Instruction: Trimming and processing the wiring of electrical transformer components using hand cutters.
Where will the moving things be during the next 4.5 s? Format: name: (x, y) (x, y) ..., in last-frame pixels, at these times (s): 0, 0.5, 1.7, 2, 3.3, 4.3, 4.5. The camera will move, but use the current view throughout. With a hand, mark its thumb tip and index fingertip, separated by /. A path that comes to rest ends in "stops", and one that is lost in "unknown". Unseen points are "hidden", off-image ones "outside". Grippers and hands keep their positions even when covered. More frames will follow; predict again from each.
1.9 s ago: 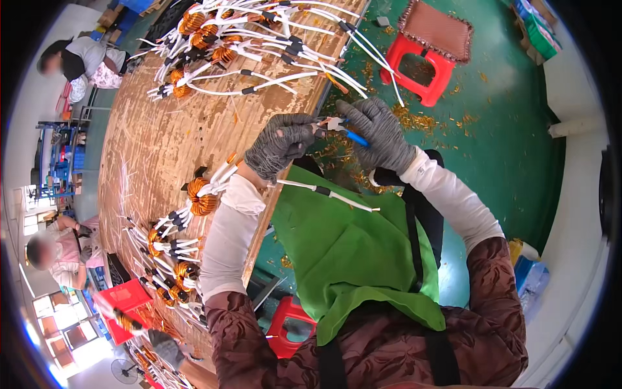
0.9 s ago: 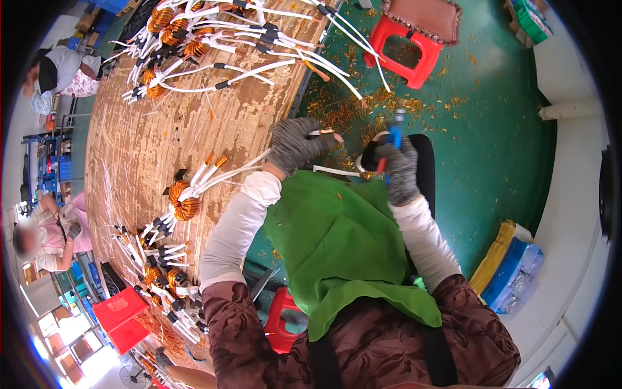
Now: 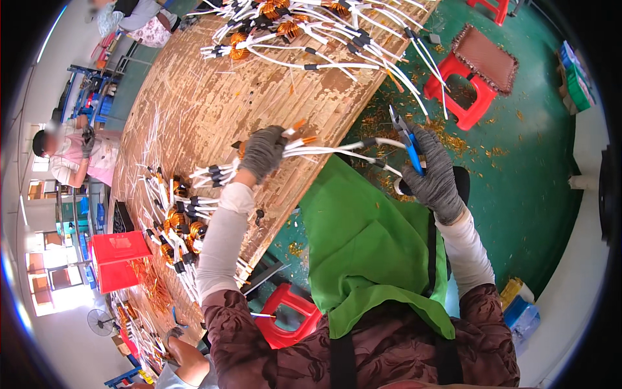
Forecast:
blue and red handled cutters: (408, 142) (428, 131) (374, 146) (357, 161) (374, 146) (357, 161) (364, 159)
copper coil transformer with white leads: (255, 156) (313, 150) (305, 155) (305, 153) (307, 167) stops
left hand: (288, 138)/(288, 134) (361, 135)/(353, 133) (349, 133)/(352, 123) (342, 127)/(341, 108) (345, 132)/(348, 124) (342, 131)/(344, 112) (349, 134)/(347, 115)
right hand: (414, 165)/(412, 126) (426, 147)/(423, 123) (383, 154)/(376, 127) (356, 171)/(351, 156) (382, 166)/(379, 131) (364, 167)/(352, 146) (364, 167)/(351, 153)

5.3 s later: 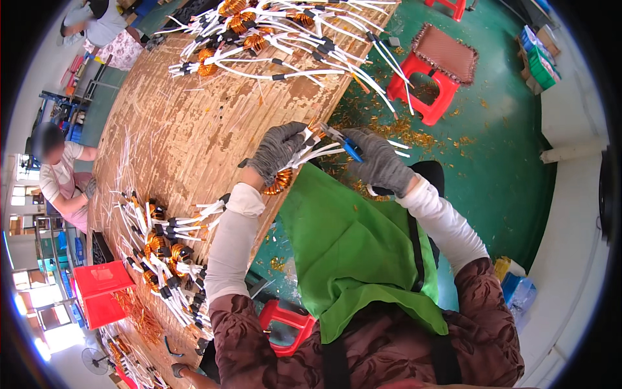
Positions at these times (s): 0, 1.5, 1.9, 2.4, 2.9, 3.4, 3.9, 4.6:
blue and red handled cutters: (346, 145) (354, 144) (332, 132) (364, 115) (419, 182) (401, 193) (384, 201) (334, 128)
copper coil transformer with white leads: (276, 179) (275, 179) (267, 167) (275, 177) (264, 161) (258, 150) (261, 151) (267, 158)
left hand: (309, 137)/(311, 132) (299, 131)/(300, 126) (305, 136)/(304, 136) (297, 140)/(291, 127) (272, 170)/(266, 133) (248, 142)/(252, 127) (296, 121)/(295, 116) (294, 116)/(296, 110)
right hand: (352, 165)/(348, 130) (357, 142)/(347, 132) (331, 134)/(325, 121) (361, 119)/(352, 106) (424, 198)/(407, 173) (402, 211)/(393, 191) (384, 213)/(378, 194) (348, 144)/(339, 115)

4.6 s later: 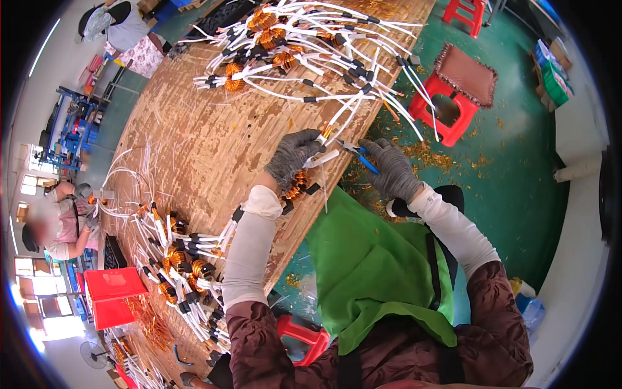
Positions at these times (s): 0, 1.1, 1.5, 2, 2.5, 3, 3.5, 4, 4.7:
blue and red handled cutters: (361, 157) (356, 145) (353, 138) (353, 141) (345, 172) (360, 180) (389, 164) (374, 168) (364, 168)
left hand: (322, 143)/(323, 136) (325, 152)/(330, 143) (322, 149)/(326, 140) (321, 149)/(325, 140) (333, 150)/(331, 140) (349, 162)/(336, 154) (346, 163)/(333, 156) (331, 154)/(334, 147) (331, 156)/(337, 139)
right hand: (374, 172)/(367, 143) (365, 150)/(348, 127) (367, 138)/(345, 117) (363, 142)/(345, 123) (352, 177)/(336, 171) (362, 187)/(350, 175) (386, 183)/(384, 161) (385, 186)/(379, 156) (377, 187)/(371, 153)

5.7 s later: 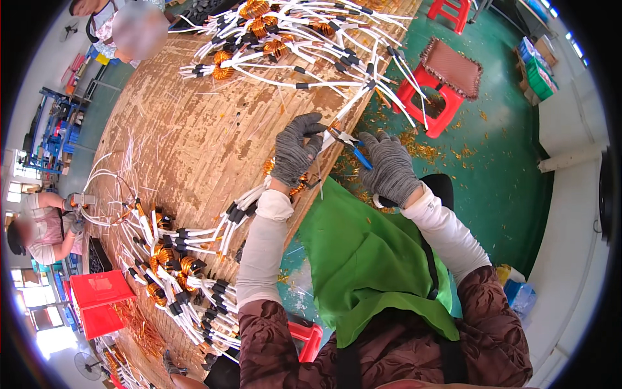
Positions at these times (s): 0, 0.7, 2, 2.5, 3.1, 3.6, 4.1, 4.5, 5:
blue and red handled cutters: (356, 149) (358, 142) (344, 162) (349, 162) (362, 136) (352, 131) (350, 138) (352, 134) (390, 171)
left hand: (320, 138)/(319, 119) (332, 136)/(331, 129) (324, 143)/(324, 133) (341, 149)/(320, 145) (322, 141)/(324, 138) (327, 144)/(329, 141) (324, 140)/(321, 137) (323, 139)/(321, 137) (323, 142)/(322, 123)
right hand: (369, 168)/(367, 140) (370, 152)/(363, 124) (347, 167)/(336, 163) (349, 177)/(342, 158) (357, 145)/(350, 128) (347, 144)/(340, 126) (334, 139)/(338, 128) (336, 141)/(341, 135) (390, 173)/(378, 161)

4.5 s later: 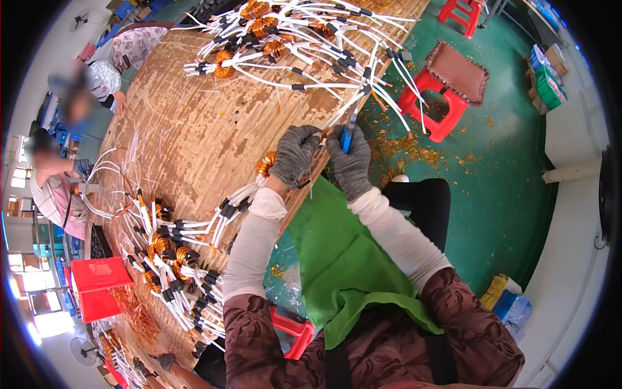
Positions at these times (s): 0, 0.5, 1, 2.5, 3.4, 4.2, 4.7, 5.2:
blue and red handled cutters: (348, 134) (384, 172) (356, 151) (351, 161) (344, 142) hidden hidden hidden
copper coil transformer with white leads: (273, 167) (282, 180) (272, 167) (267, 166) (272, 169) (283, 160) (284, 160) (270, 165)
left hand: (319, 137)/(318, 135) (318, 141)/(319, 122) (315, 141)/(316, 124) (335, 150)/(320, 143) (327, 145)/(322, 141) (318, 162)/(305, 135) (320, 156)/(315, 136) (307, 150)/(305, 140)
right hand: (331, 140)/(337, 134) (383, 175)/(373, 162) (366, 169)/(366, 143) (350, 172)/(344, 166) (334, 141)/(333, 136) (402, 193)/(402, 192) (402, 197)/(402, 200) (402, 196)/(403, 201)

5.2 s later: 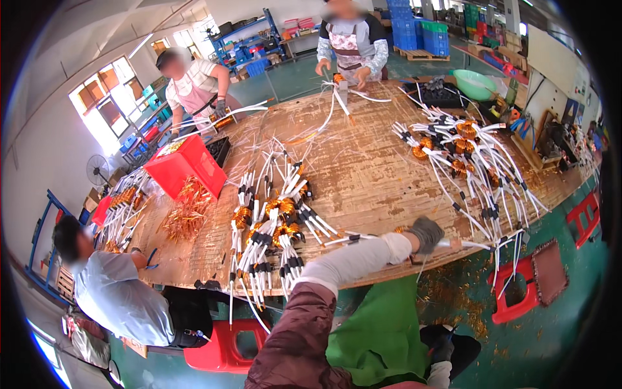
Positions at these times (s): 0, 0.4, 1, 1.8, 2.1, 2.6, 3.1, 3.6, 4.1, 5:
blue and red handled cutters: hidden hidden (433, 342) hidden hidden (440, 333) (446, 335) (455, 323) (456, 288) (460, 270)
copper coil transformer with white leads: (402, 236) (413, 103) (369, 165) (376, 222) (371, 221) (375, 217) (368, 219) (386, 232) (387, 227) (394, 236)
left hand: (432, 248)/(436, 241) (419, 71)/(410, 51) (342, 139)/(351, 142) (372, 233)/(377, 227) (419, 209)/(417, 198) (411, 223)/(412, 211) (424, 229)/(424, 226) (443, 246)/(443, 242) (441, 249)/(443, 244) (454, 251)/(454, 248)
right hand: (446, 335)/(443, 338) (440, 328)/(440, 328) (443, 333)/(441, 332) (441, 332)/(439, 331) (433, 334)/(434, 330) (437, 333)/(438, 327) (440, 337)/(446, 330) (448, 324)/(450, 320) (452, 298)/(465, 280) (462, 274)/(458, 267)

